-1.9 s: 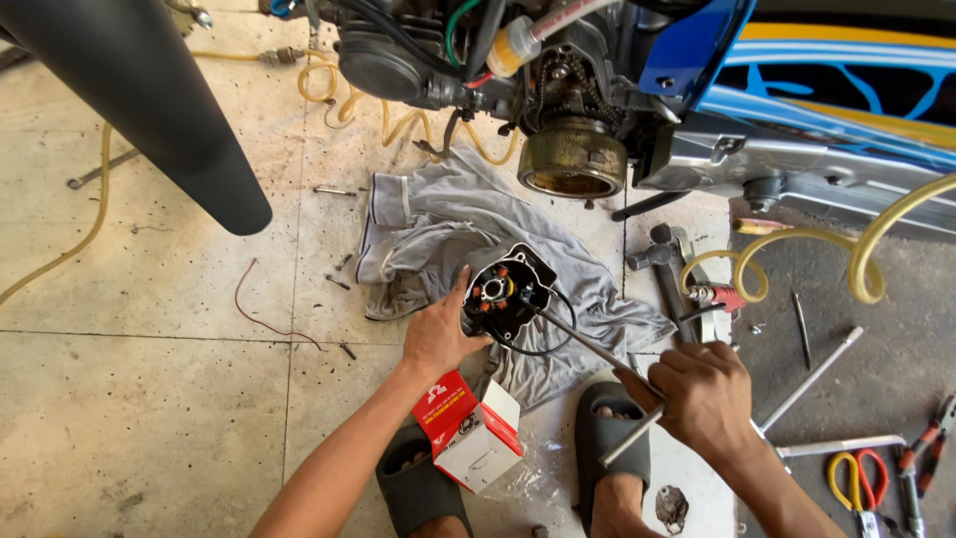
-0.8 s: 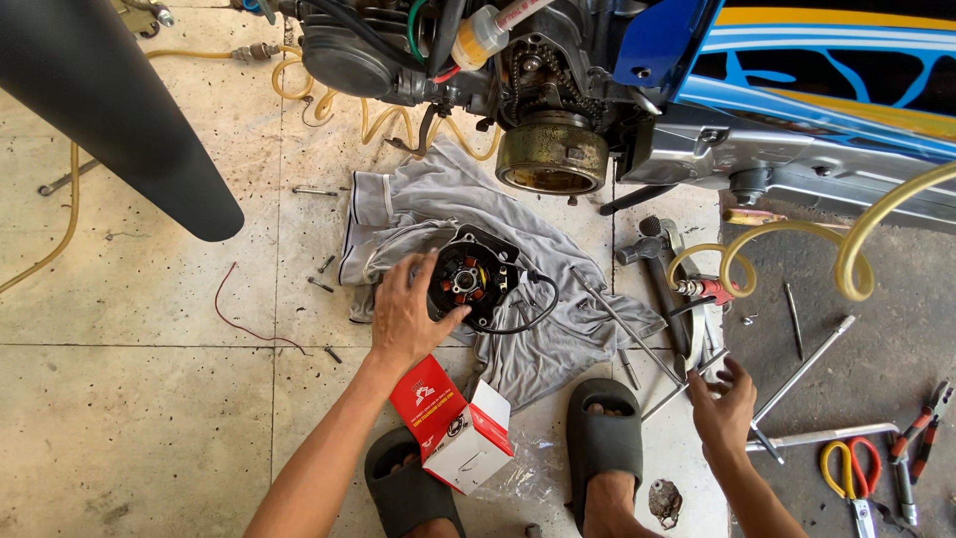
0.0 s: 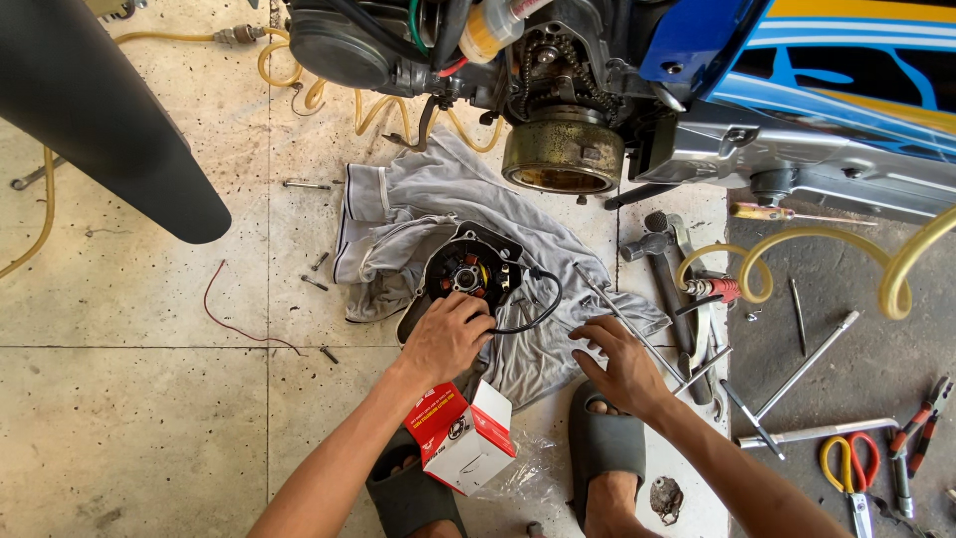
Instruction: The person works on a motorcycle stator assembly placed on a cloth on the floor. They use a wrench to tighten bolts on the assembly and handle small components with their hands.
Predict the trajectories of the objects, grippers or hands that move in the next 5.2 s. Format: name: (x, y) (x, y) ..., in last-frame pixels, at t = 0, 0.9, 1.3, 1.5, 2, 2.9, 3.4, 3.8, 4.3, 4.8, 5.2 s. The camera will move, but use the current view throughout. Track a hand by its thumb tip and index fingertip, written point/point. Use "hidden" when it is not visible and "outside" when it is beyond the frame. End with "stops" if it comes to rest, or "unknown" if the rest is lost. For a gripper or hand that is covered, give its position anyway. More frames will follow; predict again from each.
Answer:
left hand: (490, 333)/(491, 325) (478, 305)/(478, 282) (476, 309)/(485, 296) (481, 320)/(493, 307) (483, 307)/(499, 288) (476, 346)/(482, 313) (482, 340)/(482, 337) (479, 339)/(478, 336) (480, 339)/(482, 331) (479, 340)/(478, 332) (494, 332)/(489, 324)
right hand: (577, 352)/(573, 339) (571, 348)/(570, 333) (571, 347)/(570, 333) (565, 342)/(561, 322) (532, 332)/(518, 321) (531, 329)/(554, 321) (529, 349)/(542, 367) (527, 350)/(536, 372) (534, 358)/(544, 377) (523, 366)/(534, 381) (612, 316)/(609, 306)

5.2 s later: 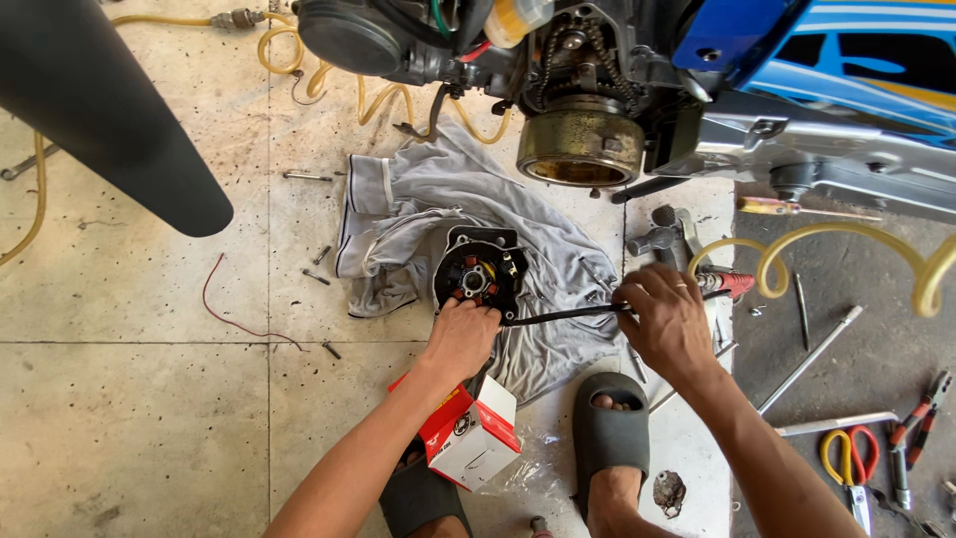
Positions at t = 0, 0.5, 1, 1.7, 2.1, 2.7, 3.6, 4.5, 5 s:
left hand: (499, 327)/(493, 319) (496, 328)/(493, 318) (577, 354)/(585, 316) (548, 331)/(540, 315) (540, 348)/(527, 304) (534, 340)/(532, 332) (488, 339)/(495, 314) (491, 337)/(485, 330) (494, 336)/(487, 323)
right hand: (620, 312)/(617, 302) (620, 346)/(610, 317) (568, 353)/(578, 320) (607, 332)/(627, 313) (622, 362)/(640, 338) (613, 359)/(624, 354) (518, 371)/(515, 337) (506, 345)/(526, 341) (515, 389)/(512, 372)

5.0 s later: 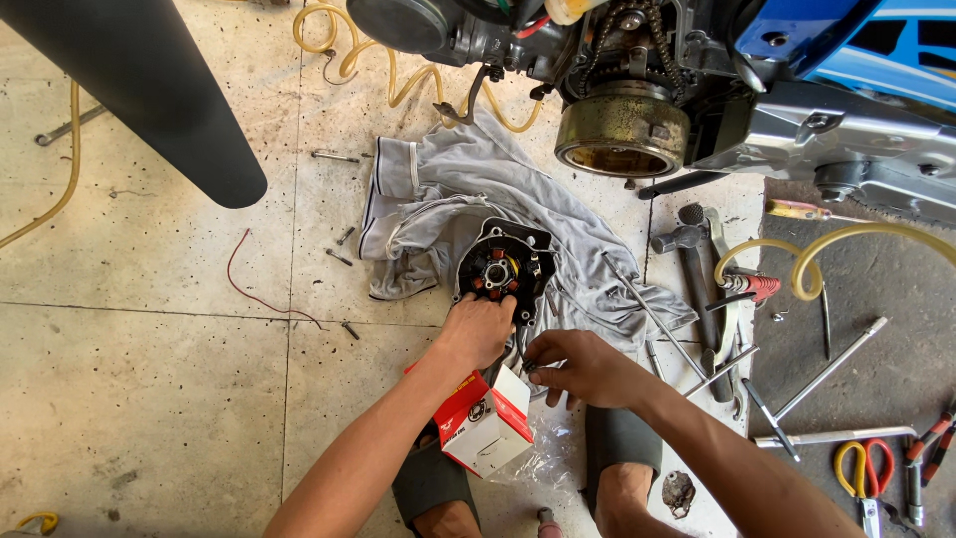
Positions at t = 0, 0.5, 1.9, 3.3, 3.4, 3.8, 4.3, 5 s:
left hand: (511, 326)/(504, 314) (501, 321)/(504, 322) (515, 313)/(520, 305) (522, 311)/(528, 308) (522, 310)/(527, 307) (531, 314)/(531, 302) (525, 324)/(528, 315) (507, 312)/(511, 302)
right hand: (533, 379)/(530, 362) (549, 343)/(552, 343) (526, 308)/(544, 324) (522, 328)/(524, 322) (523, 327)/(525, 320) (521, 329)/(522, 324) (534, 314)/(539, 305) (519, 303)/(547, 282)

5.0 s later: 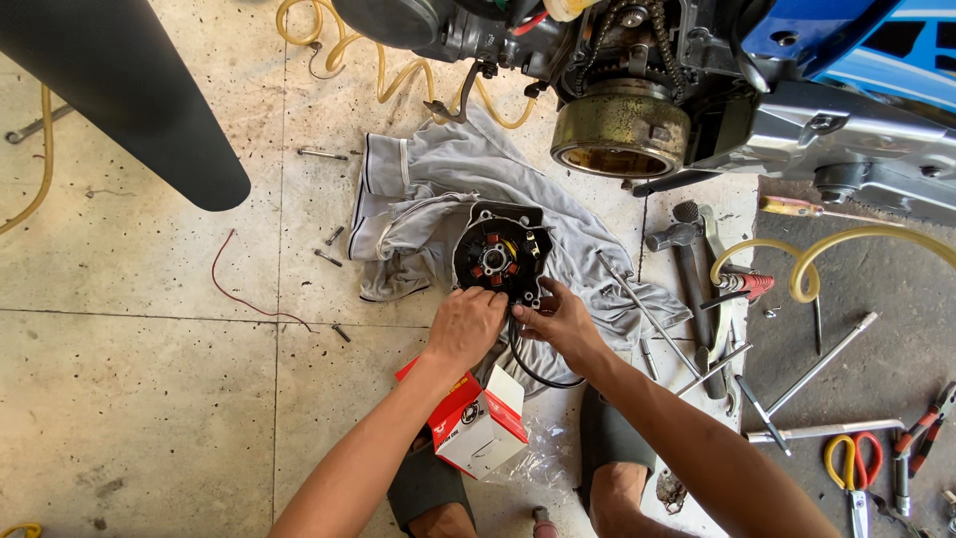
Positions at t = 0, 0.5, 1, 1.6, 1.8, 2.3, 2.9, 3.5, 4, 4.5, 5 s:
small metal retaining clip: hidden hidden hidden hidden hidden (639, 309) (547, 288) (538, 318) (488, 301) hidden hidden
left hand: (498, 311)/(503, 300) (505, 309)/(504, 299) (506, 309)/(505, 296) (507, 303)/(504, 298) (500, 304)/(496, 303) (438, 292)/(430, 287) (469, 314)/(468, 316) (473, 319)/(471, 286) (481, 315)/(485, 306) (491, 346)/(488, 307) (487, 316)/(482, 301)
right hand: (510, 303)/(539, 280) (508, 307)/(536, 270) (511, 305)/(539, 270) (522, 303)/(537, 274) (517, 306)/(535, 282) (632, 314)/(641, 299) (549, 316)/(558, 315) (537, 326)/(532, 323) (487, 308)/(493, 307) (501, 322)/(501, 310) (504, 323)/(502, 319)

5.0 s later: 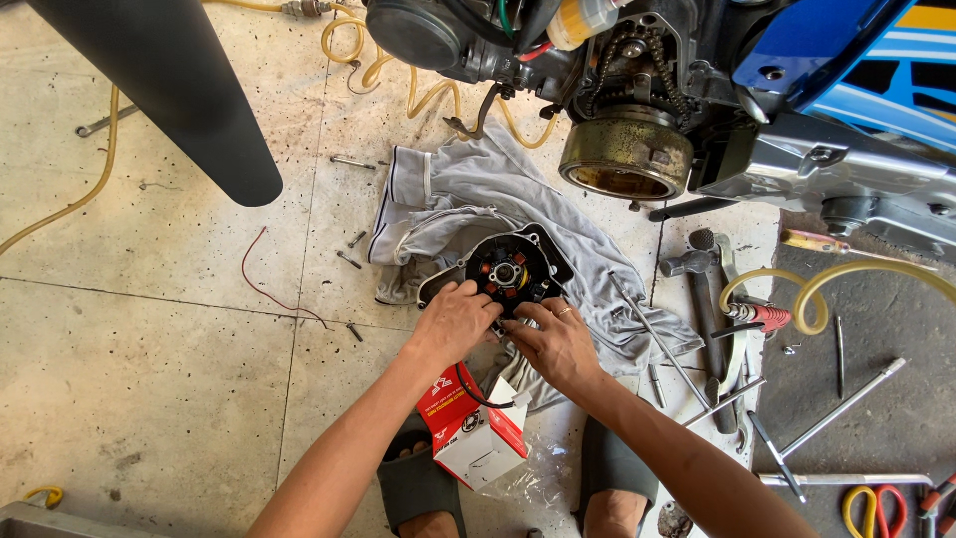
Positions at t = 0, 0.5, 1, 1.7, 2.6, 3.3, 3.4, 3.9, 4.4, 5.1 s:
small bolt: hidden hidden hidden hidden hidden hidden hidden (569, 306) (527, 304) (522, 276)
right hand: (512, 333)/(510, 329) (518, 329)/(508, 327) (520, 332)/(506, 328) (621, 328)/(615, 318) (582, 323)/(581, 307) (593, 303)/(580, 299) (595, 302)/(586, 300) (575, 308)/(569, 300) (530, 308)/(528, 292) (499, 278)/(497, 282)

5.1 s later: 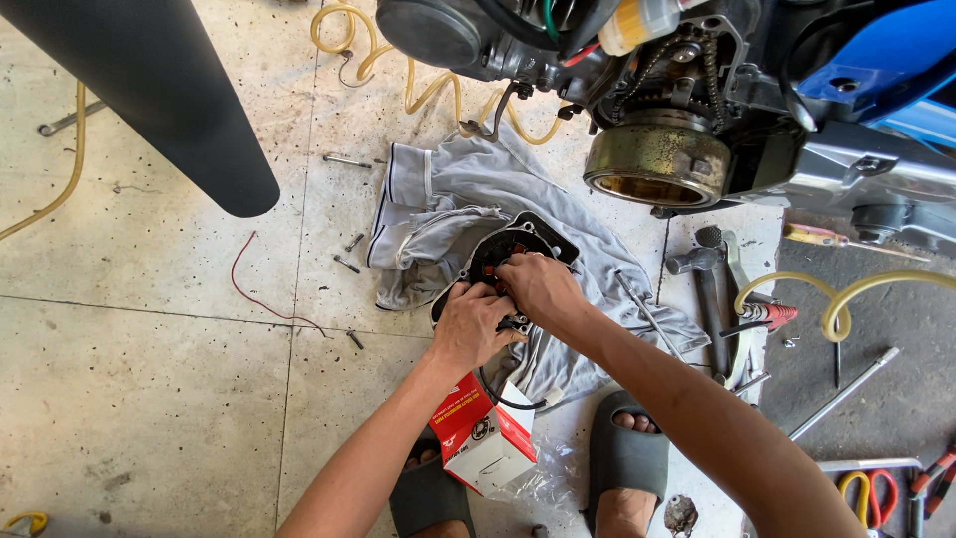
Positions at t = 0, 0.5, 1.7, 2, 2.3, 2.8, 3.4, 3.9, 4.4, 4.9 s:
small bolt: (533, 279) (529, 259) (589, 287) (580, 281) (572, 275) (523, 313) hidden hidden hidden hidden
left hand: (521, 338)/(510, 315) (521, 338)/(511, 314) (528, 333)/(513, 313) (526, 331)/(513, 311) (527, 334)/(514, 313) (526, 331)/(514, 311) (527, 332)/(516, 307) (523, 327)/(516, 306) (521, 322)/(515, 309) (530, 327)/(522, 289)
right hand: (507, 280)/(504, 283) (540, 273)/(534, 265) (585, 296)/(583, 293) (556, 289)/(565, 288) (566, 286)/(571, 281) (537, 322)/(532, 316) (525, 323)/(530, 323) (524, 321)/(538, 326) (521, 326)/(543, 328) (678, 380)/(693, 373)

